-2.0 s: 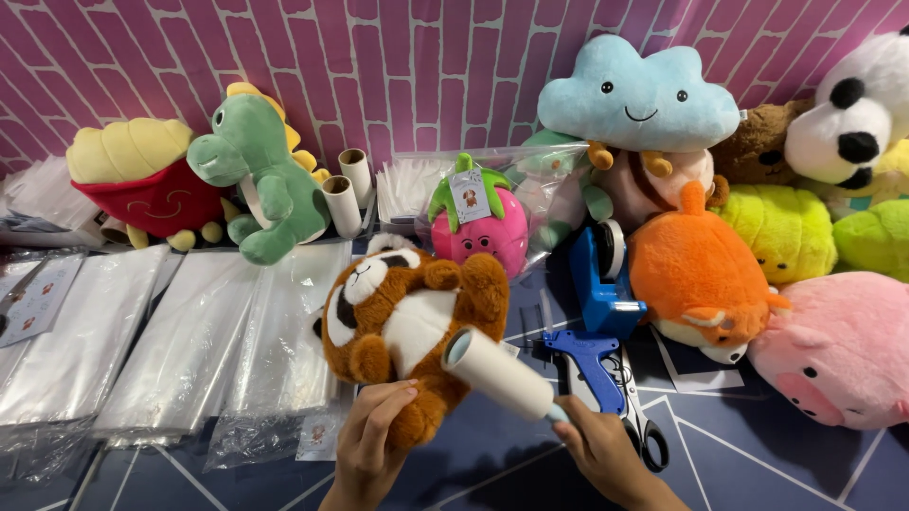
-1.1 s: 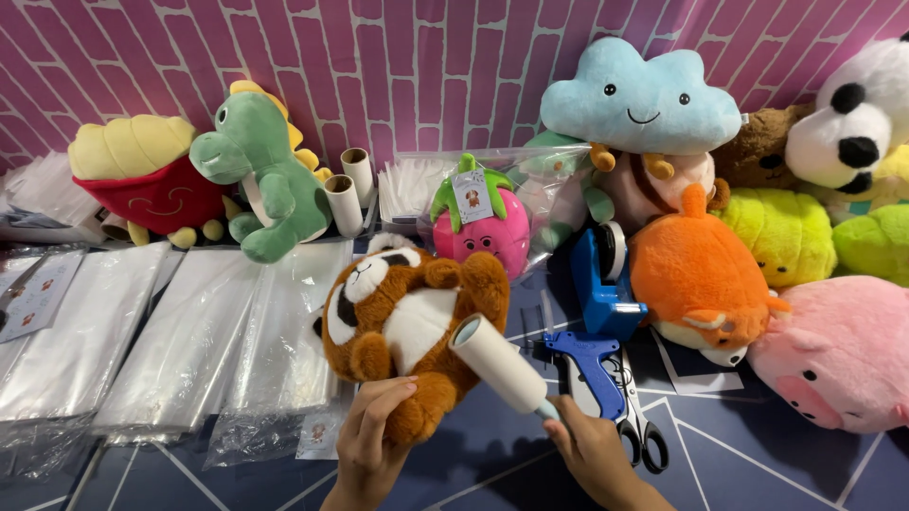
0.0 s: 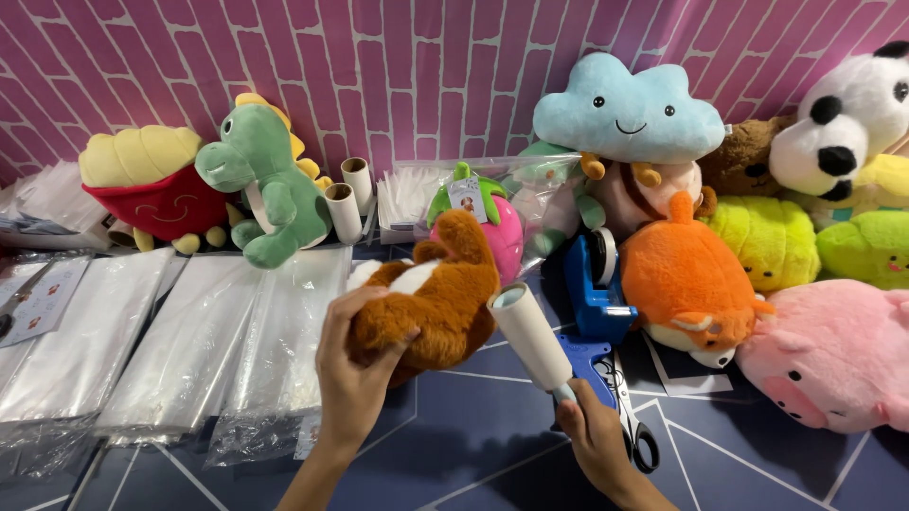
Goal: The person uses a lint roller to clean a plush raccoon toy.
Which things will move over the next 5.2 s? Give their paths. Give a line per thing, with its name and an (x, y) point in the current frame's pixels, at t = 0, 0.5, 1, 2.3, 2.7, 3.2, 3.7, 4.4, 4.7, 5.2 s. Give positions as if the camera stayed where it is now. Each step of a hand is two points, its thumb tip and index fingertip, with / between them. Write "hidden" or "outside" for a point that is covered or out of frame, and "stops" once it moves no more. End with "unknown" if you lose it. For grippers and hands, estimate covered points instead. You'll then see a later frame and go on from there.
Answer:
brown plush raccoon toy: (423, 302) (432, 303) (430, 302) (426, 308) (425, 305) (426, 308) (427, 305) (427, 308) (431, 309) (428, 345)
white lint roller with light blue handle: (537, 345) (522, 349) (504, 384) (538, 358) (546, 337) (551, 319) (550, 331) (544, 327) (523, 366) (568, 319)
left hand: (419, 336)/(384, 297) (431, 326)/(411, 291) (439, 334)/(420, 297) (452, 339)/(430, 302) (448, 337)/(426, 301) (451, 343)/(432, 306) (446, 337)/(427, 302) (450, 343)/(433, 307) (448, 341)/(433, 303) (383, 328)/(416, 259)
right hand: (562, 400)/(556, 396) (548, 400)/(536, 396) (541, 432)/(535, 429) (566, 408)/(544, 397) (570, 393)/(545, 392) (571, 377)/(549, 374) (574, 388)/(549, 390) (570, 381)/(547, 388) (555, 413)/(544, 414) (593, 381)/(564, 382)

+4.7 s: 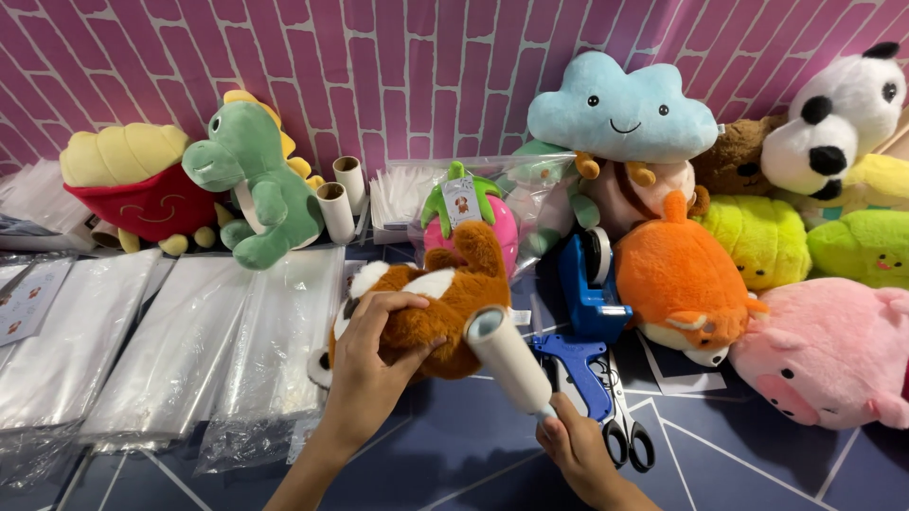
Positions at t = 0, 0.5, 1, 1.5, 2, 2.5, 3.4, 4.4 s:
brown plush raccoon toy: (420, 312) (417, 350) (450, 354) (449, 338) (456, 346) (442, 337) (433, 338) (430, 333)
white lint roller with light blue handle: (514, 368) (559, 319) (665, 295) (587, 311) (558, 322) (559, 319) (536, 336) (517, 357)
left hand: (439, 344)/(422, 307) (371, 333)/(404, 262) (544, 321)/(555, 277) (505, 319)/(499, 311) (402, 299)/(407, 266) (404, 399)/(347, 296) (405, 389)/(345, 316) (404, 387)/(310, 316)
right hand: (548, 415)/(536, 415) (584, 382)/(555, 383) (659, 358)/(627, 355) (606, 376)/(579, 377) (578, 383)/(555, 383) (575, 378)/(557, 376) (563, 389)/(555, 380) (556, 400)/(556, 379)

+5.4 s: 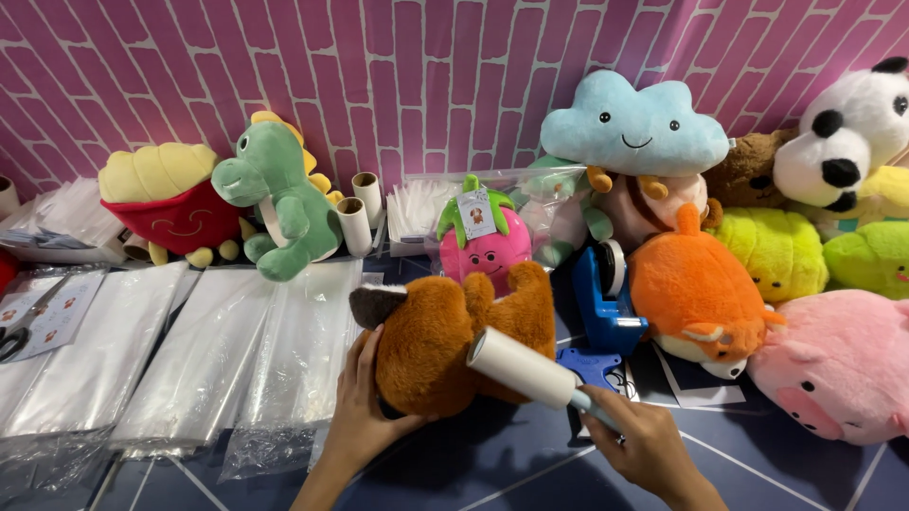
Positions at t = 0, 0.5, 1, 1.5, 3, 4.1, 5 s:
white lint roller with light blue handle: (533, 373) (555, 360) (544, 362) (530, 376) (534, 375) (567, 350) (528, 386)
right hand: (588, 420)/(584, 389) (601, 433)/(607, 400) (583, 438)/(589, 407) (576, 447)/(582, 414) (581, 442)/(585, 407) (608, 406)/(611, 378) (574, 426)/(577, 401)

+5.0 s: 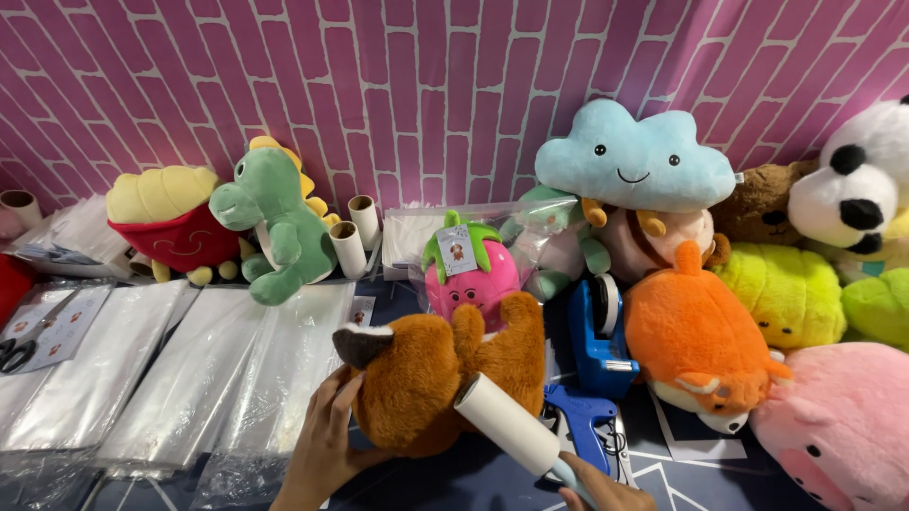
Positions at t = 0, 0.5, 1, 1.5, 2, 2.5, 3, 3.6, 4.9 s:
white lint roller with light blue handle: (516, 431) (564, 403) (523, 442) (572, 399) (534, 432) (550, 424) (557, 401) (563, 404) (569, 405)
right hand: (562, 481)/(567, 452) (594, 471)/(586, 440) (571, 498)/(569, 464) (603, 466)/(608, 436) (581, 497)/(581, 464) (584, 491)/(588, 458) (590, 476)/(596, 439) (592, 486)/(594, 452) (587, 480)/(594, 455)

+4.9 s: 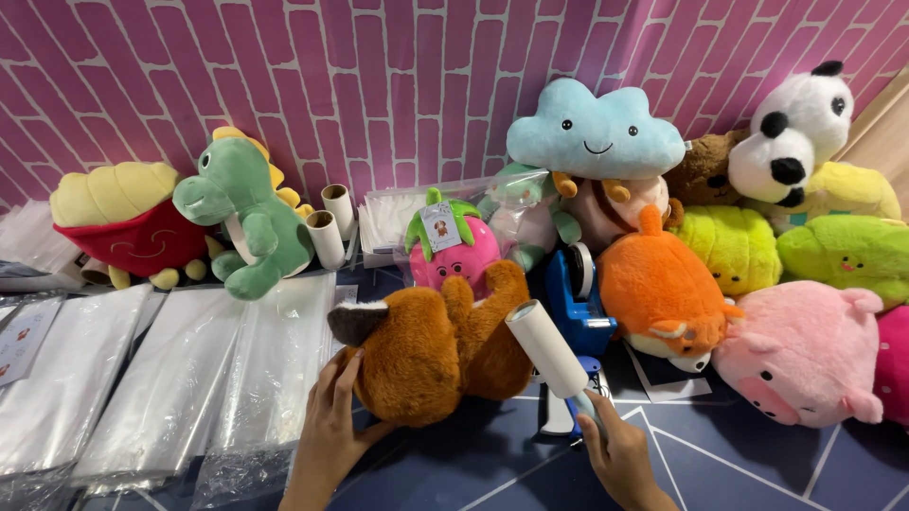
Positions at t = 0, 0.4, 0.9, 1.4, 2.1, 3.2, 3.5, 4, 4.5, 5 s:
white lint roller with light blue handle: (554, 359) (560, 356) (560, 339) (504, 375) (561, 316) (555, 327) (579, 302) (570, 308) (551, 329) (516, 358)
left hand: (400, 429)/(360, 356) (402, 428)/(360, 355) (400, 428)/(360, 357) (398, 427)/(360, 356) (399, 426)/(362, 355) (397, 427)/(368, 361) (397, 427)/(374, 366) (401, 428)/(376, 368) (399, 425)/(375, 363) (399, 422)/(368, 358)
right hand: (576, 422)/(580, 400) (582, 417)/(584, 392) (586, 400)/(579, 384) (559, 405)/(552, 382) (583, 379)/(580, 363) (584, 381)/(583, 360) (600, 363)/(596, 347) (597, 368)/(596, 346) (581, 386)/(580, 361) (554, 411)/(551, 386)

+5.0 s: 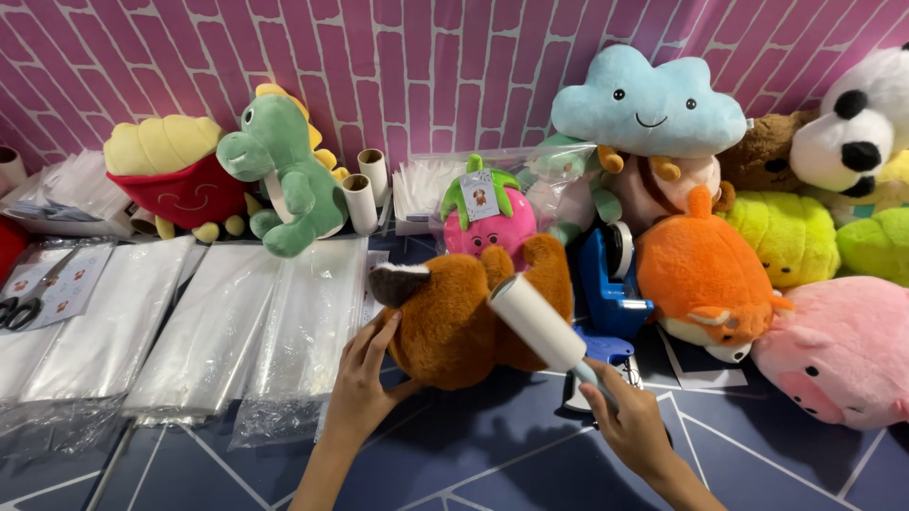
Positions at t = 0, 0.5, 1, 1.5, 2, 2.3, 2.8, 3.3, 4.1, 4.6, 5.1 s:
brown plush raccoon toy: (476, 315) (483, 322) (488, 313) (494, 318) (507, 317) (505, 309) (503, 312) stops
white lint roller with light blue handle: (545, 331) (532, 339) (534, 319) (539, 324) (565, 312) (512, 357) (510, 365) (517, 357) (511, 365) (512, 350) (511, 339)
left hand: (423, 384)/(398, 318) (446, 398)/(414, 332) (459, 394)/(420, 335) (417, 344)/(387, 301) (433, 319)/(426, 316) (425, 319)/(423, 322) (417, 317)/(415, 317) (410, 325)/(414, 324) stops
right hand: (581, 386)/(579, 361) (556, 402)/(552, 383) (561, 386)/(552, 371) (564, 390)/(557, 375) (583, 377)/(575, 360) (557, 406)/(563, 375) (557, 414)/(561, 385) (556, 421)/(555, 390) (564, 430)/(566, 393) (566, 409)/(567, 373) (562, 402)/(563, 366)

